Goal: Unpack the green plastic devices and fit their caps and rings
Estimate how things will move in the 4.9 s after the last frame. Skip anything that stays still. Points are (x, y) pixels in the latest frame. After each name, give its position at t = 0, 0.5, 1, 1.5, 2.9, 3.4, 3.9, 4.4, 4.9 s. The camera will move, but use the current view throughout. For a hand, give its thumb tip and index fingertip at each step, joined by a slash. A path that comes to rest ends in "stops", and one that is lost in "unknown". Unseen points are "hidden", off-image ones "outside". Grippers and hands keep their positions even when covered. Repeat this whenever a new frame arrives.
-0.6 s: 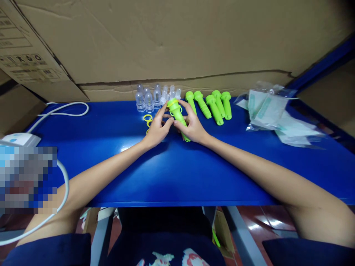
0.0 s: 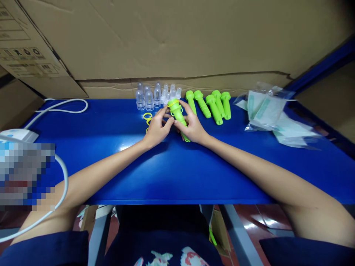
left hand: (172, 118)/(175, 105) (172, 119)/(174, 100) (175, 125)/(182, 100) (176, 125)/(179, 100) (169, 122)/(169, 110) (173, 124)/(173, 104) (171, 124)/(174, 116) (176, 124)/(172, 105) (176, 123)/(171, 108)

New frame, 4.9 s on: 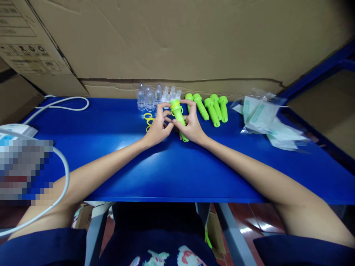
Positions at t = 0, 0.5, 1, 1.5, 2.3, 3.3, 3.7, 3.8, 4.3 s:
green plastic device with yellow ring: (179, 117) (180, 117) (180, 118) (180, 118) (181, 119) (182, 125) stops
left hand: (175, 124)/(172, 109) (176, 125)/(176, 105) (173, 123)/(175, 107) (173, 124)/(171, 108) (172, 124)/(172, 117) stops

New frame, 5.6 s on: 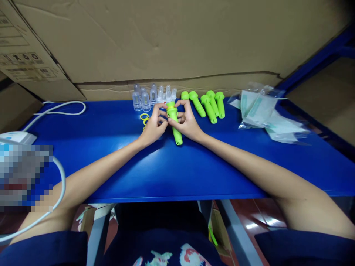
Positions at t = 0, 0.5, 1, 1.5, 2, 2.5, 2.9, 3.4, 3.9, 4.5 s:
left hand: (168, 122)/(167, 110) (169, 125)/(170, 119) (166, 122)/(165, 106) (166, 123)/(166, 106) (169, 128)/(174, 122) (171, 125)/(169, 110) stops
right hand: (166, 120)/(175, 109) (166, 120)/(177, 107) (170, 112)/(170, 105) stops

